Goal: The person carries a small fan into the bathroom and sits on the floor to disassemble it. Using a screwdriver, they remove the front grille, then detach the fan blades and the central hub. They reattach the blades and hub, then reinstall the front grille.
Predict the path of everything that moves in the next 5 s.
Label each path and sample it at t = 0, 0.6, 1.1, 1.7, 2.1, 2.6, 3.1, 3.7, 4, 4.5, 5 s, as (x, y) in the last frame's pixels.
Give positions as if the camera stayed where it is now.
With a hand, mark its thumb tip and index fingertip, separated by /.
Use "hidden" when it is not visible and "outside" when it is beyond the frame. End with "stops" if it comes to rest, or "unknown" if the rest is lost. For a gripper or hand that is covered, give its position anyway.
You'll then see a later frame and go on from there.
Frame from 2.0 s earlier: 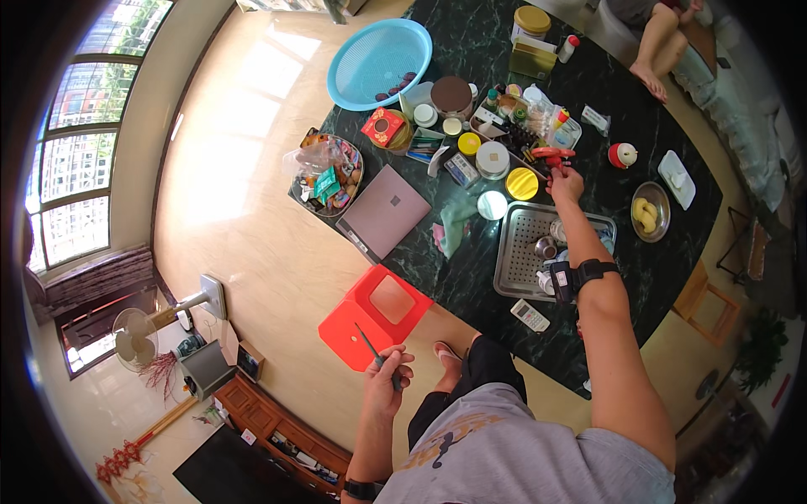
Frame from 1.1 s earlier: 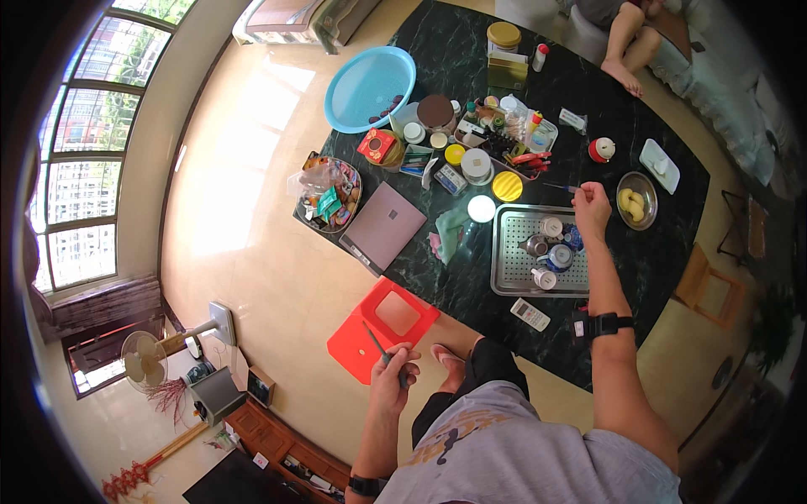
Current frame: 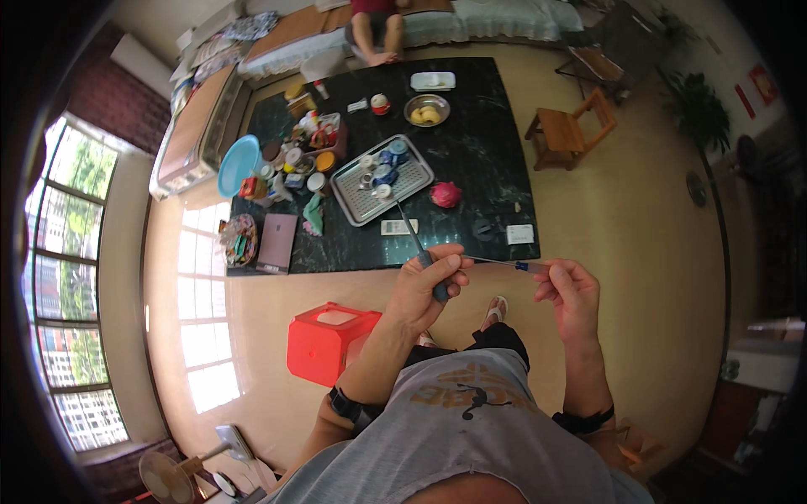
gray-handled screwdriver: (424, 256) (692, 259) (722, 242) (751, 219) (756, 212) (774, 222) (772, 203) (780, 196) (779, 184) (774, 166) (766, 140)
small blue and clear screwdriver: (520, 266) (697, 307) (733, 303) (761, 302) (775, 268) (781, 287) (788, 245) (790, 236) (790, 213) (784, 180) (774, 147)
left hand: (453, 258)/(457, 249) (698, 273)/(697, 274) (726, 251)/(724, 255) (752, 225)/(751, 228) (757, 218)/(756, 220) (775, 226)/(774, 228) (772, 206)/(772, 207) (781, 199)/(780, 201) (780, 187)/(779, 188) (775, 168)/(775, 169) (766, 141)/(766, 141)
right hand: (554, 266)/(543, 263) (702, 323)/(698, 321) (733, 307)/(730, 305) (761, 303)/(759, 304) (775, 270)/(774, 271) (781, 286)/(780, 287) (788, 246)/(788, 246) (790, 236)/(789, 237) (791, 215)/(790, 215) (785, 181)/(784, 181) (775, 149)/(774, 149)

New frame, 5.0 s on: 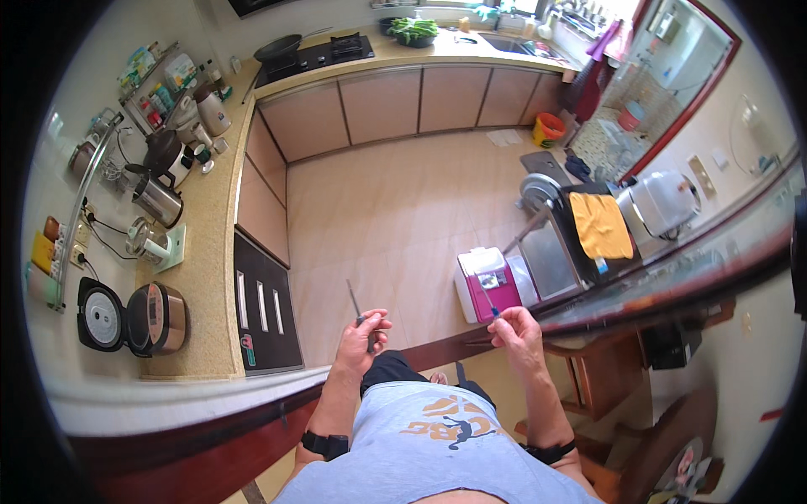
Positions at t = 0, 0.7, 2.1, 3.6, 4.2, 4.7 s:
gray-handled screwdriver: (359, 319) (369, 127) (535, 64) (598, 85) stops
small blue and clear screwdriver: (496, 311) (508, 139) (584, 105) (680, 129) (684, 123) (685, 124)
left hand: (375, 316)/(381, 314) (379, 129)/(383, 131) (539, 67)/(539, 70) (601, 88)/(602, 91) stops
right hand: (497, 320)/(498, 318) (508, 143)/(509, 144) (579, 101)/(581, 106) (678, 127)/(676, 130) (682, 121)/(683, 125) (683, 121)/(683, 126)

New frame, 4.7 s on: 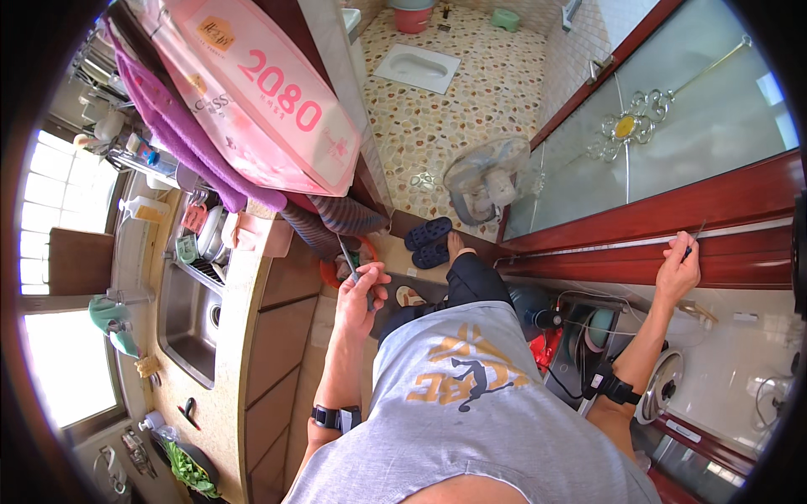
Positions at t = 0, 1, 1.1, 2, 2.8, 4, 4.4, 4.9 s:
gray-handled screwdriver: (356, 275) (362, 267) (368, 262) (392, 137) (366, 93) (363, 100) (359, 99) (364, 54)
small blue and clear screwdriver: (690, 248) (688, 246) (688, 246) (540, 153) hidden hidden hidden hidden
white electric fan with blue blades: (489, 183) (489, 183) (489, 183) (489, 183) (487, 180) (490, 147) (491, 92) (492, 64)
left hand: (371, 270)/(378, 266) (380, 264)/(386, 261) (386, 260)/(393, 258) (410, 135)/(412, 138) (385, 95)/(384, 99) (381, 95)/(380, 104) (372, 94)/(374, 100) (376, 52)/(377, 58)
right hand: (684, 235)/(679, 233) (682, 233)/(680, 232) (683, 232)/(681, 232) (529, 153)/(524, 157) (502, 148)/(511, 167) (505, 128)/(516, 143) (508, 74)/(515, 85) (508, 47)/(520, 56)

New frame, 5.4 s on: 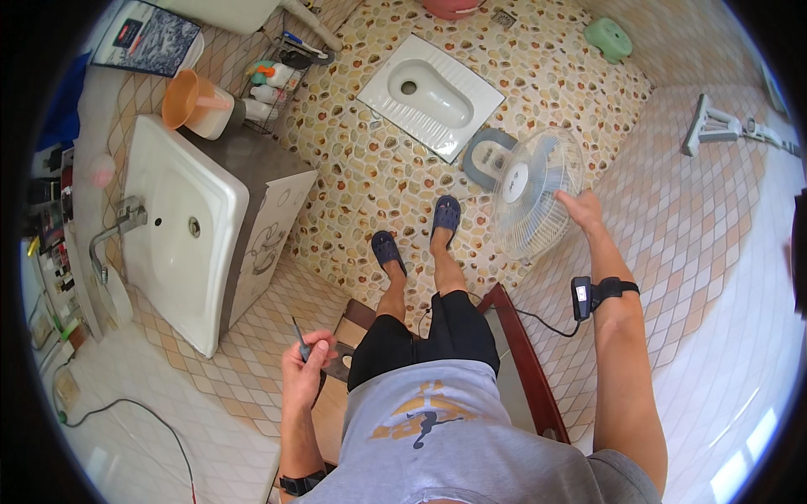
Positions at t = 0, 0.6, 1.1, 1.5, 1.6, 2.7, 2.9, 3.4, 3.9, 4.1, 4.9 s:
gray-handled screwdriver: (304, 348) (317, 333) (341, 312) (402, 229) (407, 222) (357, 224) (366, 220) (424, 218) (493, 234) (501, 235) (483, 181)
small blue and clear screwdriver: hidden (567, 112) (599, 151) (630, 198) hidden hidden hidden (506, 258) (517, 242) (513, 240) (487, 186)
white electric fan with blue blades: (530, 189) (533, 142) (542, 160) (561, 174) (557, 177) (497, 155) (490, 159) (486, 166) stops
left hand: (324, 342)/(328, 334) (341, 323)/(343, 318) (362, 301)/(366, 298) (418, 232)/(423, 228) (424, 224)/(430, 221) (377, 230)/(380, 228) (385, 227)/(388, 225) (442, 227)/(443, 227) (510, 243)/(503, 237) (519, 244)/(510, 233) (494, 191)/(487, 194)
right hand: (559, 193)/(572, 201) (549, 119)/(567, 138) (576, 158)/(588, 161) (602, 199)/(622, 187) (598, 207)/(622, 190) (472, 150)/(496, 150) (485, 171)/(500, 170) (501, 250)/(489, 256) (515, 249)/(514, 248) (515, 255)/(515, 250) (531, 197)/(535, 183)

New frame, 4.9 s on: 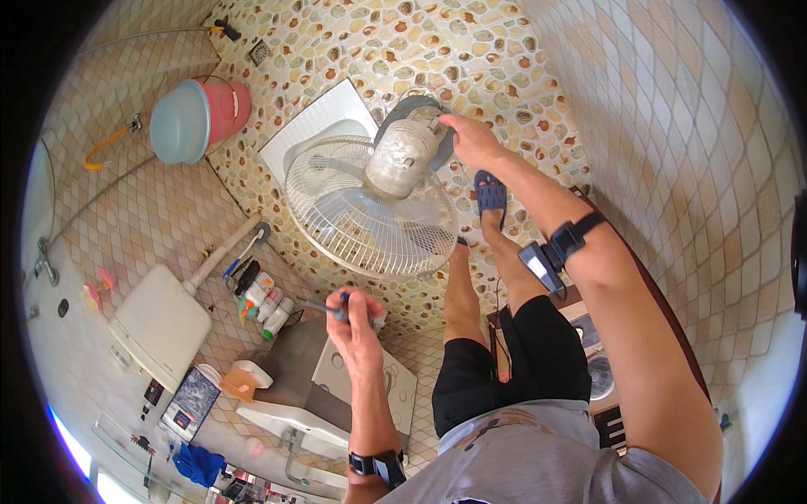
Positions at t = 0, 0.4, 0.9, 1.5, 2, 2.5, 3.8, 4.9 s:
gray-handled screwdriver: (332, 310) (351, 329) (366, 332) (374, 319) (376, 321) (372, 317) (409, 351) (409, 314)
small blue and clear screwdriver: (344, 300) (356, 319) (369, 322) (376, 307) (378, 307) (381, 304) hidden hidden
white fan power cord: hidden hidden (431, 116) (436, 143) (451, 171) (562, 177) (516, 228) (511, 179)
left hand: (355, 291)/(359, 294) (362, 312)/(367, 311) (376, 316)/(380, 313) (384, 303)/(385, 298) (387, 304)/(389, 298) (390, 299)/(389, 293) (425, 346)/(428, 338) (418, 297)/(419, 290)
right hand: (454, 138)/(441, 119) (444, 144)/(436, 136) (427, 125)/(425, 125) (446, 145)/(441, 144) (464, 190)/(464, 186) (577, 197)/(573, 198) (532, 247)/(527, 240) (520, 182)/(512, 182)

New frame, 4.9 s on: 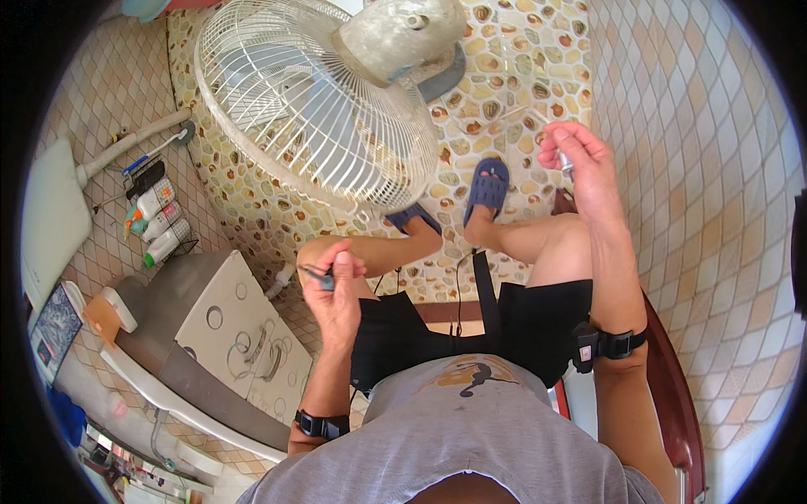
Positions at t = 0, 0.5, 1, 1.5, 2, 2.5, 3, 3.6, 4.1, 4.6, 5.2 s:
gray-handled screwdriver: (323, 277) (276, 226) (325, 202) (430, 189) (441, 166) (441, 171) hidden hidden (437, 172) stops
white electric fan with blue blades: (338, 86) (338, 86) (338, 86) (338, 86) (338, 86) (338, 86) (338, 86) (323, 79) (312, 108) (276, 111) (298, 78)
white fan power cord: (545, 123) (463, 42) (443, 37) (459, 19) (469, 34) (466, 37) (462, 33) (466, 36) (499, 31) (557, 14) (572, 70)
left hand: (345, 254)/(349, 243) (282, 196)/(281, 181) (330, 184)/(331, 183) (439, 192)/(428, 193) (435, 176)/(430, 171) (434, 177)/(433, 170) (457, 68)/(415, 62) (430, 31)/(381, 36) (413, 55)/(375, 50) (391, 85)/(366, 74) (410, 62)/(386, 51)
right hand: (557, 132)/(544, 130) (468, 51)/(465, 36) (428, 51)/(417, 22) (460, 23)/(462, 22) (483, 42)/(480, 34) (475, 46)/(472, 42) (468, 43)/(463, 37) (474, 47)/(468, 43) (507, 40)/(509, 36) (610, 4)/outside (655, 39)/(662, 17)

